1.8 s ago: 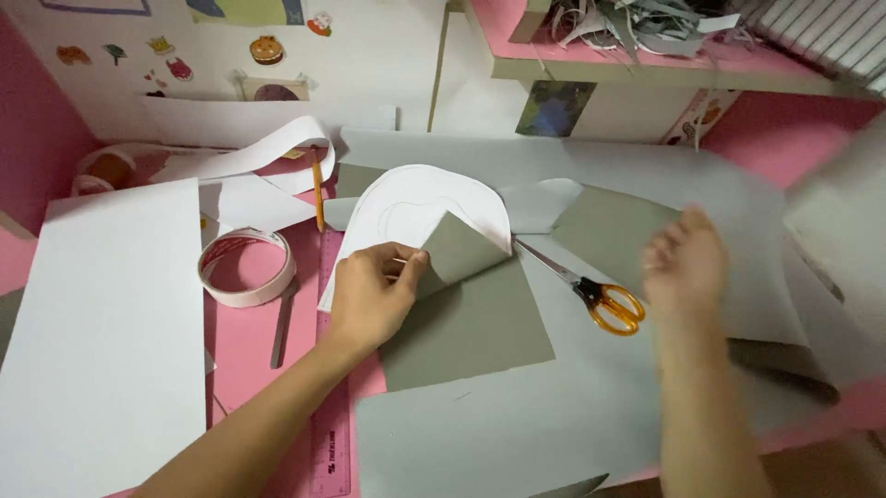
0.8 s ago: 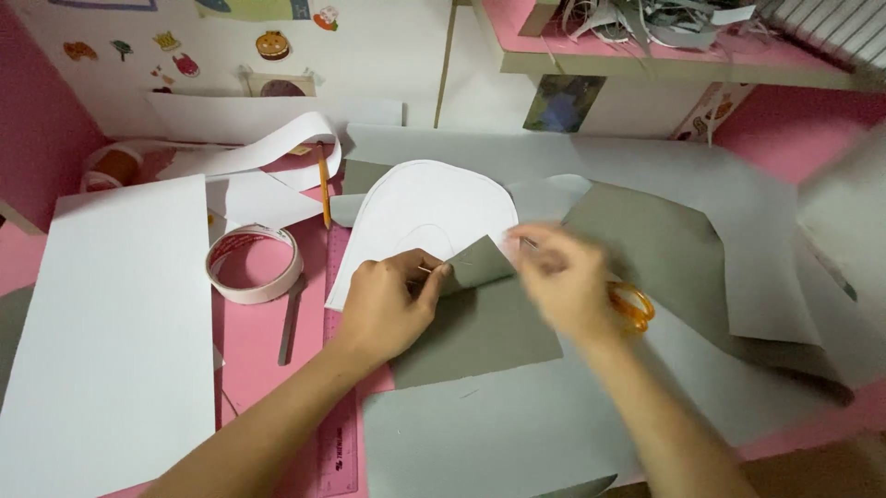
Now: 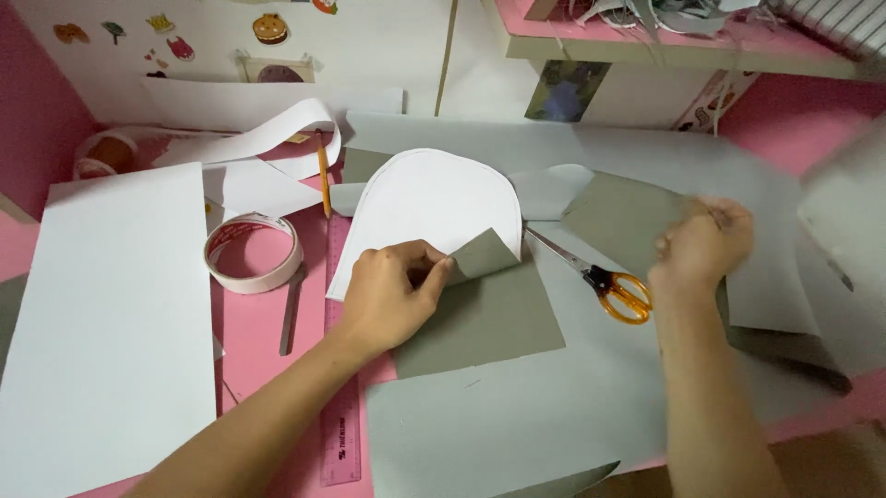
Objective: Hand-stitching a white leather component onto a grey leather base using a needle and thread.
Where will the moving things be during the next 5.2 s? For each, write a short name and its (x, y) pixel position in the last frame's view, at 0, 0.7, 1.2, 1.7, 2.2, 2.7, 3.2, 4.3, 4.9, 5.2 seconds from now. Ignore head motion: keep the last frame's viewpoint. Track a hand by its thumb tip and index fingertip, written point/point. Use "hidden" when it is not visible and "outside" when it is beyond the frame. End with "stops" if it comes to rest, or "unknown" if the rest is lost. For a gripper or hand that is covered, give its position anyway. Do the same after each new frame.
sewing needle with thread: hidden (503, 243) (482, 290) (481, 293) (480, 294) (480, 294) (480, 294) (480, 290) (478, 256) (473, 256)
left hand: (443, 263)/(445, 281) (470, 313)/(474, 293) (462, 305)/(465, 294) (460, 306)/(466, 292) (464, 305)/(468, 292) (449, 309)/(456, 303) (454, 308)/(457, 304) (463, 302)/(463, 292) (452, 263)/(453, 272) (450, 265)/(454, 275)
right hand: (696, 241)/(710, 204) (519, 251)/(502, 233) (486, 287)/(477, 271) (490, 282)/(491, 277) (492, 286)/(491, 280) (491, 289)/(489, 282) (490, 288)/(487, 282) (482, 278)/(487, 274) (485, 256)/(495, 260) (485, 253)/(493, 262)

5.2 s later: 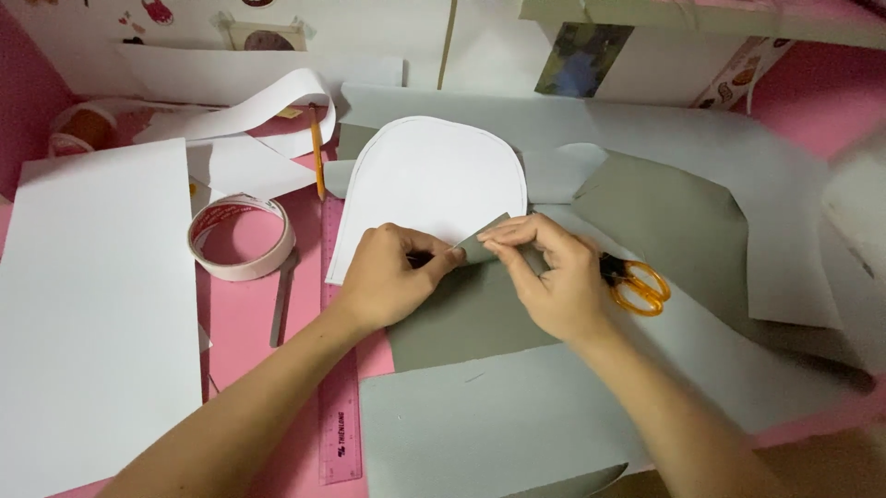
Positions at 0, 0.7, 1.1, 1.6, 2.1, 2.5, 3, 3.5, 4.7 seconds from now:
white arch-shaped leather piece with grey backing: (436, 198) (434, 198) (432, 196) (431, 197) (437, 207) (438, 208) (442, 213) stops
sewing needle with thread: (479, 242) (474, 245) (474, 242) (465, 248) (489, 292) (549, 214) hidden hidden hidden
left hand: (453, 251)/(457, 261) (455, 253)/(459, 255) (452, 256)/(457, 246) (455, 262)/(464, 249) (465, 289)/(464, 288) (466, 288)/(458, 293) (460, 300)/(458, 290) stops
right hand: (491, 240)/(500, 249) (485, 240)/(491, 252) (482, 238)/(490, 251) (471, 245)/(481, 258) (491, 273)/(492, 270) (576, 200)/(569, 203) (567, 208)/(571, 195) (599, 193)/(599, 190) (596, 187)/(623, 162)

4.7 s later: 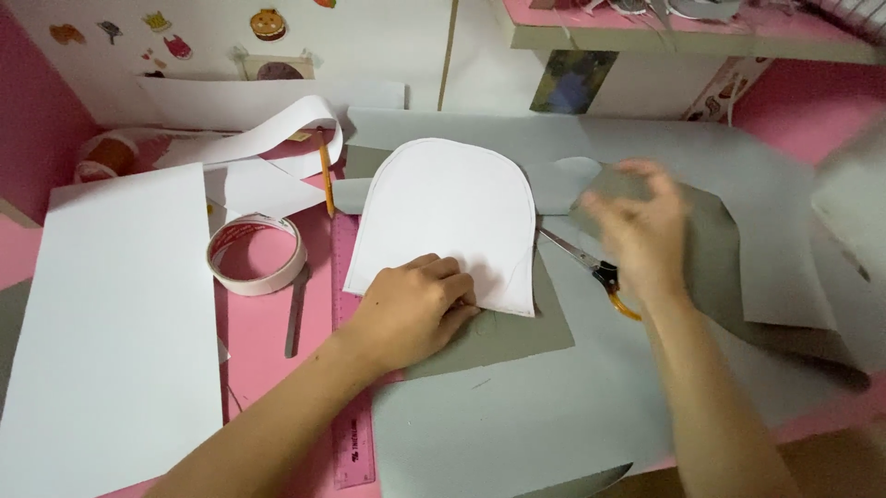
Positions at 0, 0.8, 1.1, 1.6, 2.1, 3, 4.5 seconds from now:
sewing needle with thread: hidden (556, 215) (554, 215) (550, 213) (525, 243) (478, 299) (489, 283)
left hand: (465, 310)/(462, 304) (466, 310)/(464, 303) (471, 316)/(468, 310) (484, 299)/(482, 301) (493, 331)/(494, 335) (465, 316)/(462, 303) (455, 299)/(456, 293)
right hand: (590, 198)/(615, 174) (564, 222)/(567, 219) (633, 203)/(641, 177) (573, 218)/(558, 192) (666, 168)/(655, 170) (486, 293)/(478, 293) (495, 276)/(487, 279)

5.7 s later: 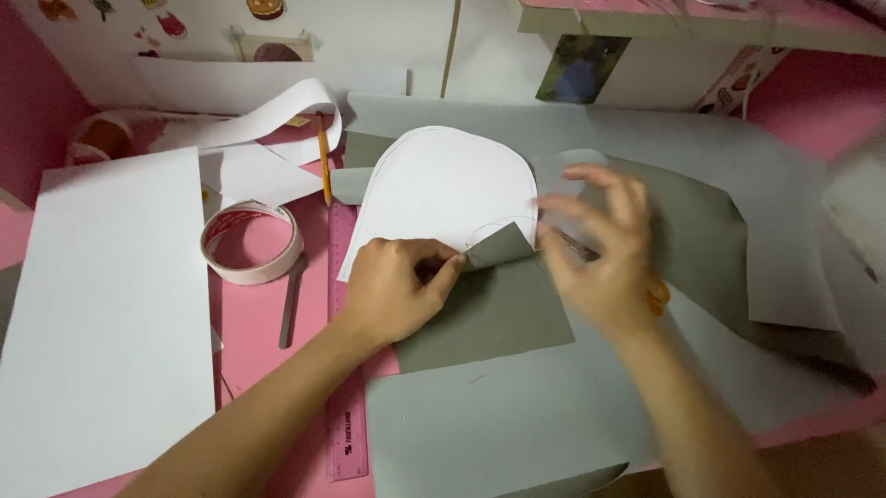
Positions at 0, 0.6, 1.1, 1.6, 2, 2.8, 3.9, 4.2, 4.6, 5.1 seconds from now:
white arch-shaped leather piece with grey backing: (444, 205) (448, 208) (446, 205) (446, 206) (450, 207) (451, 207) (452, 209) (454, 224) (445, 213) (445, 210)
sewing needle with thread: (468, 256) (466, 257) (465, 258) hidden hidden hidden (654, 177) (601, 201) (532, 231) (483, 282)
left hand: (455, 259)/(457, 262) (434, 235)/(435, 258) (447, 249)/(453, 254) (442, 250)/(445, 260) (454, 260)/(453, 267) (451, 261)/(454, 277) (456, 271)/(456, 272) (477, 311)/(484, 311) (482, 305)/(486, 294) (474, 307)/(483, 305)
right hand: (546, 223)/(533, 204) (721, 184)/(711, 183) (473, 259)/(470, 251) (674, 188)/(683, 181) (476, 261)/(483, 242) (729, 201)/(738, 203) (643, 173)/(643, 171) (698, 210)/(730, 182) (541, 236)/(528, 212) (489, 278)/(478, 275)

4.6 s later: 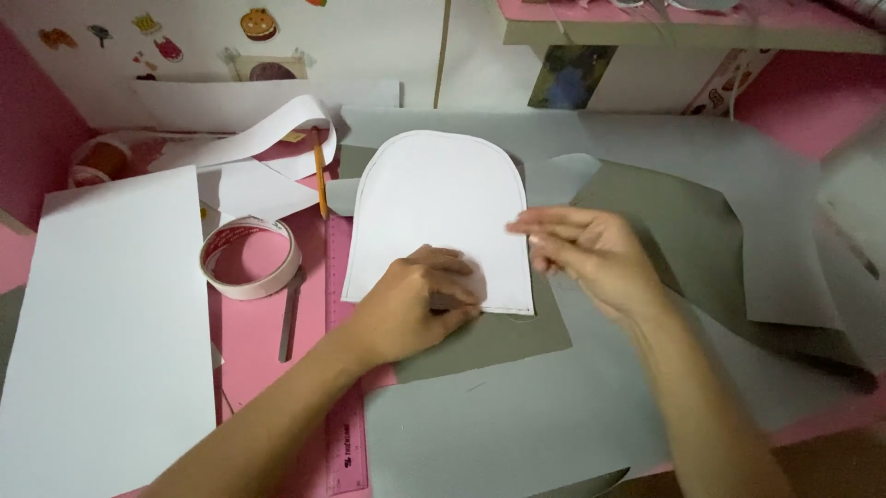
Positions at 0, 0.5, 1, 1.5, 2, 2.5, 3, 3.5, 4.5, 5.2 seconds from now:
sewing needle with thread: (526, 238) (479, 290) (479, 299) (477, 296) (476, 296) (478, 291) (482, 283) (474, 269) (471, 272) (474, 302)
left hand: (478, 313)/(482, 301) (471, 315)/(479, 312) (467, 316)/(478, 310) (460, 316)/(469, 311) (460, 314)/(465, 308) (457, 303)/(458, 298) (465, 299)/(467, 295) (463, 277)/(464, 286) (461, 274)/(463, 285) (466, 309)/(472, 301)
right hand: (535, 242)/(521, 218) (485, 285)/(474, 283) (484, 287)/(474, 287) (482, 291)/(471, 290) (485, 291)/(473, 288) (484, 286)/(471, 280) (491, 264)/(481, 261) (490, 259)/(478, 257) (489, 262)/(475, 263) (516, 282)/(498, 251)

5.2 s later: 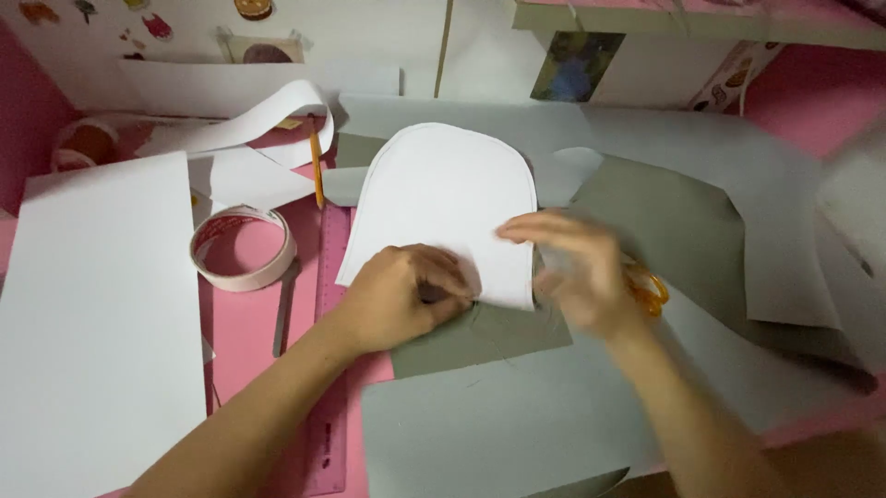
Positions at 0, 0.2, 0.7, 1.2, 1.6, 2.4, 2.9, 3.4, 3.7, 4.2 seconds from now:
sewing needle with thread: (475, 297) (475, 298) (466, 305) (488, 271) (482, 276) (497, 274) (505, 272) (763, 194) (505, 284) hidden
right hand: (519, 278)/(501, 245) (494, 282)/(494, 288) (476, 304)/(479, 301) (501, 247)/(493, 249) (492, 277)/(482, 270) (711, 163)/(711, 160) (496, 288)/(498, 270) (722, 174)/(750, 168) (494, 298)/(482, 289) (720, 189)/(715, 180)

